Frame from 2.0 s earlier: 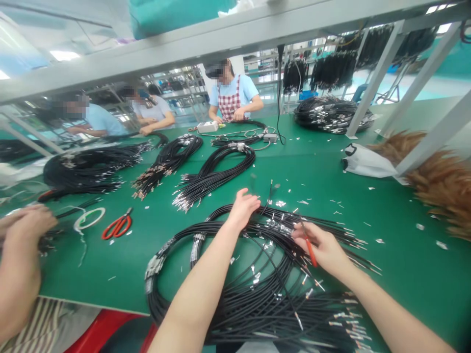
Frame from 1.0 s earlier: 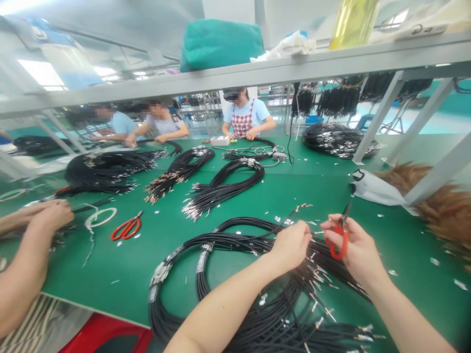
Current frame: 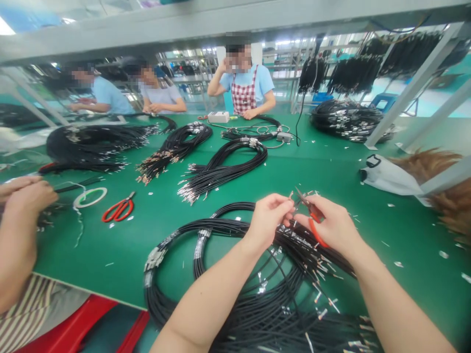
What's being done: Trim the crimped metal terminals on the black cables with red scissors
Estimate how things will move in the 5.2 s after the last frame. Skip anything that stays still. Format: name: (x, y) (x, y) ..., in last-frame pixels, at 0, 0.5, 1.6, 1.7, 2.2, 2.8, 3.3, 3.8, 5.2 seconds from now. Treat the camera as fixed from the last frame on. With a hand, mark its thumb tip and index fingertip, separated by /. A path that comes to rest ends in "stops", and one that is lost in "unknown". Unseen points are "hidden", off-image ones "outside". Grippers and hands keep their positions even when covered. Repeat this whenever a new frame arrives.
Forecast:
red-handled scissors: (313, 218) (309, 223) (323, 218) (321, 218) (316, 226) (308, 227) (310, 229) (325, 256) (349, 229)
black cable with metal terminal: (288, 200) (288, 202) (303, 210) (301, 208) (296, 212) (291, 207) (295, 207) (299, 212) hidden
left hand: (293, 202)/(290, 205) (294, 205)/(289, 208) (305, 216)/(305, 222) (305, 218)/(305, 224) (300, 214)/(293, 219) (294, 210)/(291, 206) (297, 208)/(296, 213) (299, 210)/(296, 216) (303, 228)/(300, 228)
right hand: (297, 216)/(302, 205) (296, 217)/(302, 205) (303, 211)/(306, 205) (301, 210)/(304, 204) (299, 214)/(305, 206) (287, 225)/(292, 210) (289, 223)/(295, 212) (306, 241)/(306, 252) (333, 225)/(340, 211)

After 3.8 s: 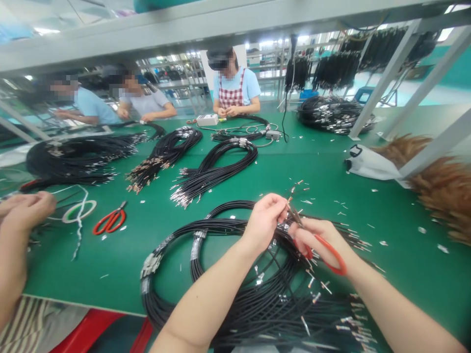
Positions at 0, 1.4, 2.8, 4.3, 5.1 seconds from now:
red-handled scissors: (313, 241) (334, 214) (302, 213) (308, 211) (299, 215)
black cable with metal terminal: hidden (290, 203) (278, 195) (285, 201) (280, 198)
left hand: (286, 201)/(284, 207) (294, 218)/(291, 219) (281, 197)/(276, 200) (287, 205)/(281, 208) (281, 202)/(281, 204)
right hand: (294, 229)/(296, 240) (319, 212)/(325, 199) (288, 211)/(292, 201) (290, 202)/(293, 193) (282, 211)/(286, 196)

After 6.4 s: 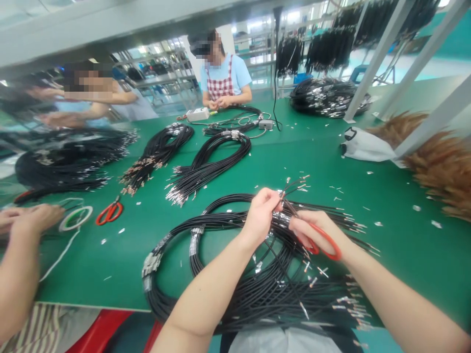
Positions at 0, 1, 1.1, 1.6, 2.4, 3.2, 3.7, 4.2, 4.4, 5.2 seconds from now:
red-handled scissors: (313, 232) (306, 222) (302, 218) (299, 213) (298, 217) (319, 218) (302, 235) (301, 229) (302, 228) (330, 206)
black cable with metal terminal: (281, 198) (279, 196) (279, 195) (278, 196) (278, 196) (271, 189) hidden hidden hidden hidden
left hand: (279, 194)/(277, 201) (280, 196)/(278, 199) (279, 196)/(279, 200) (279, 196)/(277, 202) (279, 196)/(277, 202) (274, 193)/(255, 165) unknown
right hand: (288, 221)/(296, 234) (291, 215)/(298, 211) (291, 210)/(300, 207) (295, 202)/(305, 205) (300, 204)/(304, 208) (309, 217)/(308, 207) (295, 234)/(290, 224) (297, 230)/(287, 221) (297, 229)/(289, 220) (317, 198)/(319, 185)

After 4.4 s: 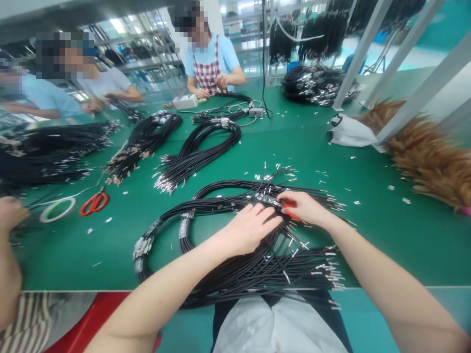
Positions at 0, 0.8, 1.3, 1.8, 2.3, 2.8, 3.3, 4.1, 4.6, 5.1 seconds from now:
red-handled scissors: (289, 209) (313, 184) (294, 170) (293, 172) (287, 184) (287, 187) (297, 177) (293, 180) (293, 181) (283, 187)
small bunch of black cables: hidden (277, 176) (268, 171) (262, 171) (253, 166) (255, 167) (259, 170) (264, 173) (259, 172) (253, 176)
left hand: (262, 228)/(278, 218) (284, 178)/(279, 181) (278, 173)/(272, 178) (276, 174)/(276, 181) (266, 166)/(261, 169) (269, 169)/(262, 172) (271, 170)/(265, 174) (276, 175)/(270, 179) (271, 171)/(270, 174) (272, 170)/(266, 170)
right hand: (285, 210)/(277, 202) (301, 176)/(304, 166) (280, 165)/(285, 157) (278, 169)/(281, 162) (273, 184)/(277, 174) (272, 183)/(274, 176) (276, 171)/(281, 164) (276, 172)/(282, 167) (274, 176)/(280, 169) (264, 186)/(272, 175)

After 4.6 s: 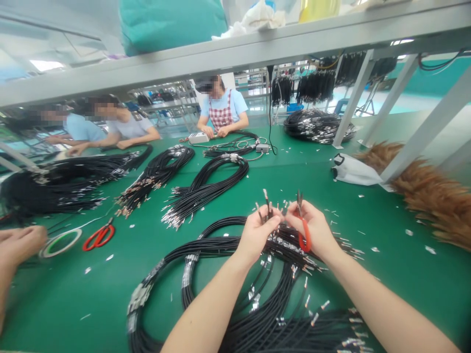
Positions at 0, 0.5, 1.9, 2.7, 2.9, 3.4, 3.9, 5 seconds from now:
red-handled scissors: (303, 227) (294, 234) (301, 243) (301, 244) (302, 243) (312, 238) (311, 225) (301, 223)
small bunch of black cables: (268, 215) (262, 220) (252, 209) (255, 210) (255, 210) (265, 213) (287, 228) (272, 221)
left hand: (281, 216)/(280, 218) (282, 217)/(276, 214) (267, 207)/(267, 214) (269, 208)/(268, 215) (270, 209)/(269, 215) (279, 215)/(277, 216) (297, 232)/(290, 242) (289, 222)/(281, 225)
right hand: (284, 220)/(288, 212) (274, 231)/(281, 219) (280, 229)/(283, 244) (281, 227)/(283, 242) (282, 227)/(284, 243) (290, 223)/(294, 228) (298, 221)/(302, 211) (288, 219)/(293, 210)

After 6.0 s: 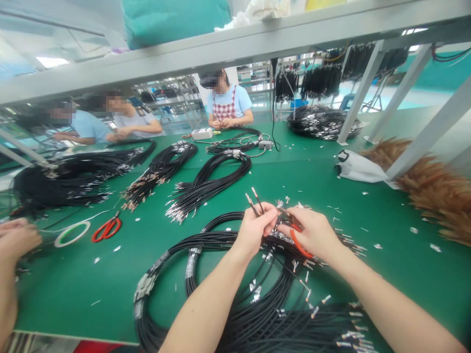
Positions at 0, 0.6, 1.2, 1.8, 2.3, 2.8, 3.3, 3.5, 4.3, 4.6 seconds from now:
red-handled scissors: (296, 233) (308, 225) (304, 225) (306, 224) (293, 234) (293, 233) (299, 244) (299, 243) (308, 235) (315, 222)
small bunch of black cables: (260, 210) (267, 213) (275, 221) (271, 218) (258, 207) (264, 215) (249, 209) (250, 210) (256, 211) (278, 219)
left hand: (277, 209)/(274, 216) (284, 213)/(280, 218) (292, 225)/(286, 230) (290, 220)/(288, 225) (274, 204)/(276, 206) (280, 211)/(279, 217) (268, 205)/(268, 212) (268, 204)/(266, 211) (276, 209)/(276, 214) (296, 224)/(288, 231)
right hand: (282, 227)/(287, 217) (290, 217)/(292, 210) (288, 217)/(293, 212) (289, 214)/(295, 210) (275, 236)/(280, 224) (275, 234)/(285, 222) (277, 234)/(285, 240) (277, 233)/(284, 243) (291, 222)/(292, 234) (299, 218)/(301, 206)

